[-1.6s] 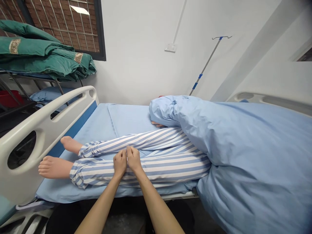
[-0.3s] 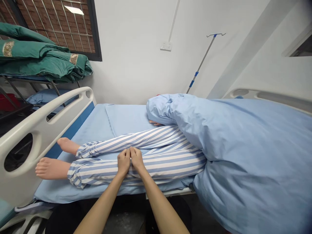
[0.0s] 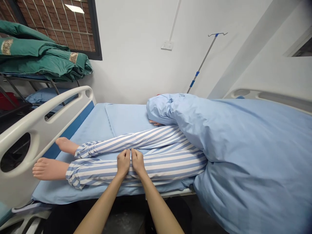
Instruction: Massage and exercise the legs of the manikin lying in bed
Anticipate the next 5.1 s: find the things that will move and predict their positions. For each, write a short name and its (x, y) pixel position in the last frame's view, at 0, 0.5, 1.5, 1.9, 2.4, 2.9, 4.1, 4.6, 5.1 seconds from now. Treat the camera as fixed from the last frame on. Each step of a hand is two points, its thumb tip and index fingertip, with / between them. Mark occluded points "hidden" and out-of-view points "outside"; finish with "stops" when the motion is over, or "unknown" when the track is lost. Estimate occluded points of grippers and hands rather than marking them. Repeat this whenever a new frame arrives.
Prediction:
left hand: (129, 149)/(129, 157) (135, 146)/(134, 154) (137, 150)/(135, 158) (143, 148)/(143, 155) (143, 149)/(143, 156) (146, 149)/(144, 156) (155, 149)/(153, 157) (163, 146)/(163, 154) (163, 148)/(163, 155)
right hand: (133, 148)/(132, 156) (137, 148)/(134, 155) (143, 148)/(144, 157) (145, 148)/(142, 155) (146, 145)/(146, 154) (152, 147)/(152, 155) (161, 148)/(161, 156) (166, 147)/(164, 154) (167, 146)/(167, 154)

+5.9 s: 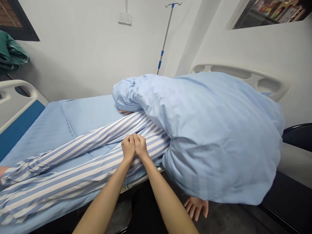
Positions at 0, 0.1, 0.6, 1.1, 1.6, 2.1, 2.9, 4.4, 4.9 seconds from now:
left hand: (132, 136)/(133, 144) (131, 136)/(132, 144) (134, 136)/(134, 144) (141, 130)/(142, 137) (141, 132)/(142, 139) (90, 146)/(91, 156) (33, 177)/(36, 183) (37, 183)/(35, 189) outside
right hand: (134, 135)/(134, 142) (134, 135)/(134, 142) (139, 132)/(141, 141) (145, 130)/(146, 138) (151, 125)/(153, 133) (153, 127)/(155, 134) (143, 131)/(145, 136) (13, 188)/(20, 172) outside/(7, 166)

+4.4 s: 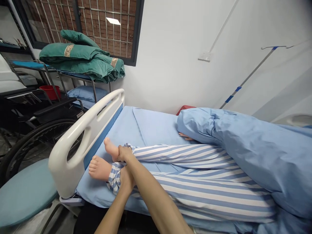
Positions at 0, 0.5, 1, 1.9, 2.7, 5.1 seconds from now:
manikin leg in striped pajamas: (168, 153) (171, 151) (187, 128) (172, 155) (187, 124) (179, 142)
left hand: (134, 168)/(135, 173) (123, 155)/(122, 155) (176, 89)/(155, 77) (124, 144)/(119, 145) (192, 78)/(165, 70) (131, 117)/(124, 119)
right hand: (117, 162)/(119, 151) (120, 153)/(121, 145) (172, 92)/(168, 89) (120, 152)/(122, 145) (180, 86)/(176, 80) (128, 119)/(128, 115)

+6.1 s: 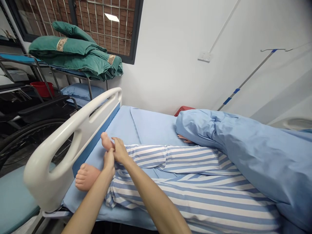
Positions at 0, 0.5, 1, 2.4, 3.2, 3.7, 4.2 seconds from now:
manikin leg in striped pajamas: (165, 157) (197, 186) stops
manikin leg in striped pajamas: (179, 199) (187, 211) outside (188, 212) hidden outside (182, 204)
right hand: (112, 150)/(111, 139) (96, 201)/(104, 175) unknown

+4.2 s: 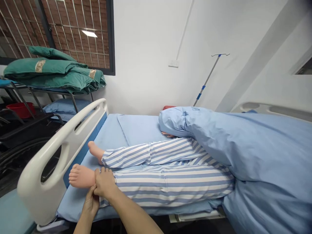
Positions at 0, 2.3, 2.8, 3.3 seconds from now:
right hand: (95, 189)/(98, 174) (93, 195)/(94, 175) (87, 189)/(88, 169) (151, 161)/(149, 162)

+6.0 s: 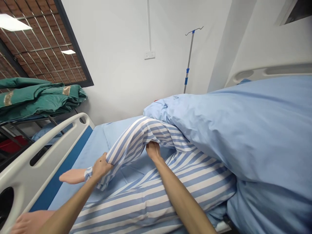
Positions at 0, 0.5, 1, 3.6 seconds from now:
manikin leg in striped pajamas: (144, 130) (137, 144) (137, 137) (146, 130)
left hand: (110, 166)/(109, 159) (84, 151)/(88, 146) (95, 164)/(96, 156) (125, 164)/(120, 158)

